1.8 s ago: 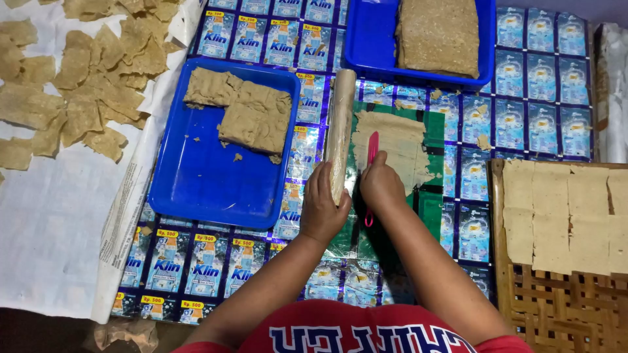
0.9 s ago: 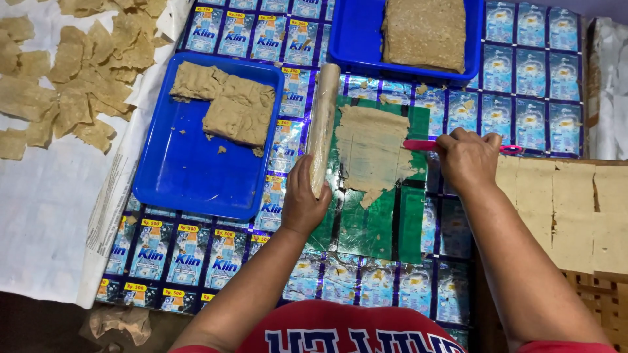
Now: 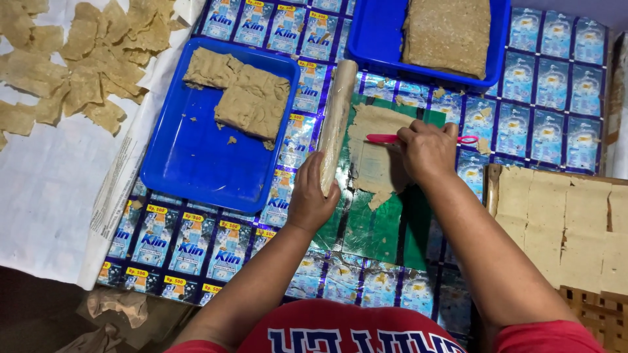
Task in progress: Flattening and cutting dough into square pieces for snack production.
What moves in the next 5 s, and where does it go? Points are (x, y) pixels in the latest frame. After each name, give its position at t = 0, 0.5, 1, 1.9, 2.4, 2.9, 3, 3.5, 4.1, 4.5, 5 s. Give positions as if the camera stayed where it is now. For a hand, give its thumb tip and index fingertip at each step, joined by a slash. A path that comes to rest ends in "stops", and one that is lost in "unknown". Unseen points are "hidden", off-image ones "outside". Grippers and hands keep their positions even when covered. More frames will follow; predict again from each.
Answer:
pink plastic spatula: (420, 139) (451, 177) (444, 184) (459, 205) (449, 195) (428, 217) (421, 220) (414, 197) (452, 199) (438, 205) (453, 190)
left hand: (333, 182)/(322, 153) (333, 182)/(322, 153) (333, 183)/(322, 155) (332, 183)/(322, 154) (333, 182)/(323, 155) (334, 182)/(324, 154) (334, 182)/(324, 153) (335, 185)/(324, 156) (339, 182)/(333, 153) (398, 203)/(386, 156) (393, 164)/(400, 147)
right hand: (398, 141)/(404, 142) (436, 180)/(437, 180) (431, 184)/(431, 187) (451, 203)/(448, 184) (440, 191)/(432, 180) (424, 212)/(426, 222) (417, 217)/(418, 224) (415, 210)/(410, 197) (450, 197)/(448, 181) (431, 202)/(423, 191) (451, 189)/(437, 187)

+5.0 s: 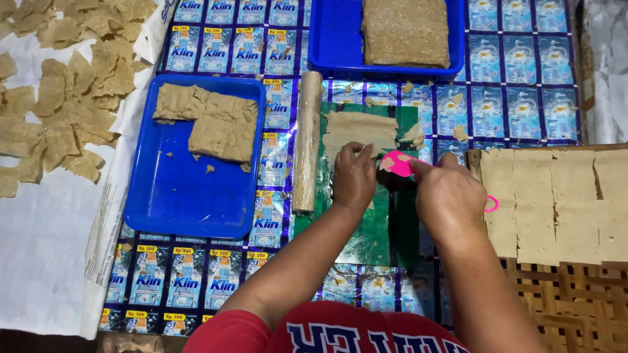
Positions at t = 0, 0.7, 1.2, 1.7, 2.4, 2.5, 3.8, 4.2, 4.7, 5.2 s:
pink plastic spatula: (436, 179) (410, 190) (410, 190) (410, 190) (410, 190) (410, 190) (389, 167) (367, 169) (424, 126) (401, 152)
thin dough sheet: (360, 130) (360, 130) (360, 130) (360, 130) (360, 130) (360, 130) (360, 130) (360, 130) (367, 132) (366, 151)
square dough piece: (367, 157) (375, 185) (491, 257) outside outside outside hidden hidden hidden hidden
left hand: (369, 163)/(372, 146) (341, 163)/(365, 166) (465, 218)/(486, 236) (502, 279)/(521, 294) (493, 272)/(518, 285) (490, 276)/(513, 286) (340, 222)/(328, 195) (336, 221)/(326, 194) (331, 129)/(341, 107) (338, 163)/(347, 150)
right hand: (426, 181)/(414, 180) (404, 188)/(390, 176) (507, 261)/(505, 249) outside outside outside (401, 176)/(382, 162) (376, 178)/(360, 165) (437, 131)/(429, 128) (415, 164)/(401, 156)

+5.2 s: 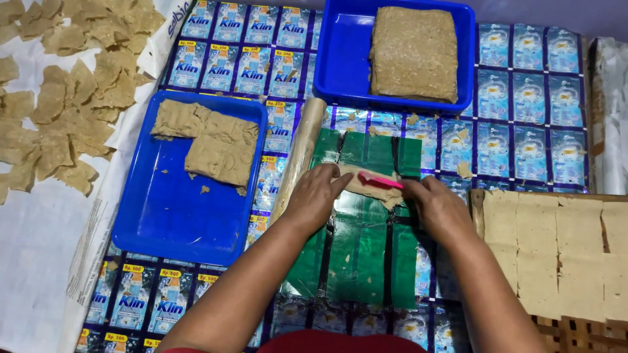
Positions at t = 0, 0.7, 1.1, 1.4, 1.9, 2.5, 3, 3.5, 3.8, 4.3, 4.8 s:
wooden rolling pin: (298, 161) (298, 161) (295, 170) (289, 171) (361, 175) (360, 180) (360, 195) (358, 197) (352, 175) (356, 195) (357, 182)
pink plastic spatula: (402, 186) (397, 197) (444, 232) (440, 240) (437, 256) stops
thin dough sheet: (368, 184) (361, 185) (357, 199) stops
left hand: (340, 191)/(349, 179) (383, 192)/(381, 170) (330, 180)/(315, 149) (292, 198)/(280, 161) (352, 181)/(346, 155) (335, 152)/(331, 123) (328, 172)/(322, 173) (320, 179)/(317, 153) (311, 148)/(311, 116) (323, 185)/(318, 160) (320, 164)/(318, 137)
right hand: (416, 198)/(403, 188) (396, 225)/(400, 194) (437, 254)/(447, 227) (427, 233)/(432, 213) (394, 160)/(403, 163) (395, 160)/(404, 141) (402, 186)/(407, 192) (397, 192)/(409, 165) (386, 155)/(398, 126) (389, 190)/(406, 163) (388, 163)/(406, 138)

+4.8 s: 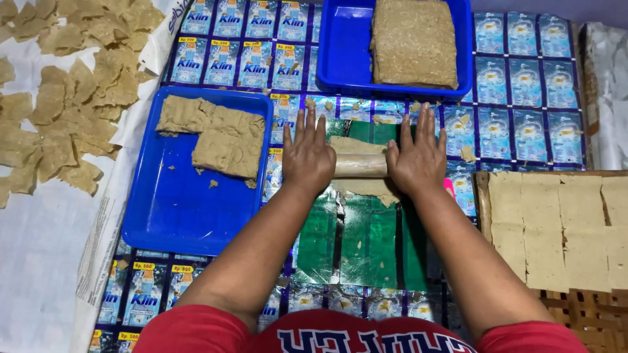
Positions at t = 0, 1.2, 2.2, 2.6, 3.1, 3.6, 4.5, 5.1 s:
wooden rolling pin: (360, 166) (357, 162) (355, 196) (355, 164) (353, 174) (358, 184) (356, 182) (308, 157)
pink plastic spatula: (450, 191) (450, 191) (450, 191) (450, 191) (450, 191) (450, 191) (450, 191) (454, 221)
left hand: (325, 144)/(322, 118) (325, 127)/(317, 102) (327, 204)/(319, 176) (327, 128)/(316, 105) (325, 156)/(320, 132) (334, 190)/(326, 162) (342, 193)/(326, 159) (312, 202)/(291, 176)
right hand: (391, 142)/(407, 117) (384, 131)/(402, 105) (378, 207)/(399, 174) (378, 132)/(389, 108) (376, 160)/(396, 130) (378, 191)/(403, 159) (373, 189)/(397, 155) (445, 224)/(456, 217)

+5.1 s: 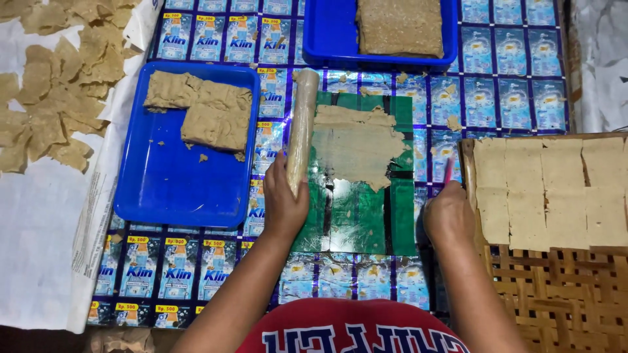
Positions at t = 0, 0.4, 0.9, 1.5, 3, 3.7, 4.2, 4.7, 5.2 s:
pink plastic spatula: (446, 192) (391, 205) (392, 205) (392, 173) (341, 168) (460, 141) (437, 132) (403, 131) (405, 138)
left hand: (305, 180)/(283, 153) (305, 188)/(294, 160) stops
right hand: (438, 200)/(448, 193) (390, 200)/(398, 200) (389, 199)/(400, 197) (391, 165)/(400, 165) (341, 167)/(352, 152) (434, 142)/(442, 136) (420, 135)/(421, 138) (384, 137)/(387, 137) (388, 147)/(388, 142)

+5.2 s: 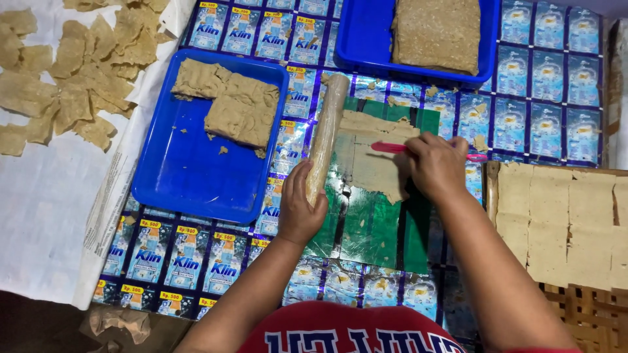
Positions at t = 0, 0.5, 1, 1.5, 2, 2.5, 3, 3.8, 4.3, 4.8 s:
pink plastic spatula: (427, 152) (456, 189) (432, 183) (399, 179) (431, 215) (417, 233) (423, 218) (425, 191) (445, 214) (469, 183)
left hand: (320, 192)/(313, 164) (320, 190)/(313, 163) (319, 191)/(313, 162) (320, 191)/(313, 163) (321, 191)/(314, 163) (320, 192)/(314, 165) (320, 192)/(314, 165) (323, 193)/(315, 164) (386, 202)/(372, 161) (393, 157)/(393, 145)
right hand: (407, 158)/(408, 153) (440, 190)/(439, 190) (416, 184)/(416, 185) (382, 180)/(382, 180) (420, 205)/(428, 220) (400, 226)/(409, 229) (418, 208)/(427, 211) (416, 183)/(424, 183) (436, 209)/(422, 196) (453, 177)/(442, 165)

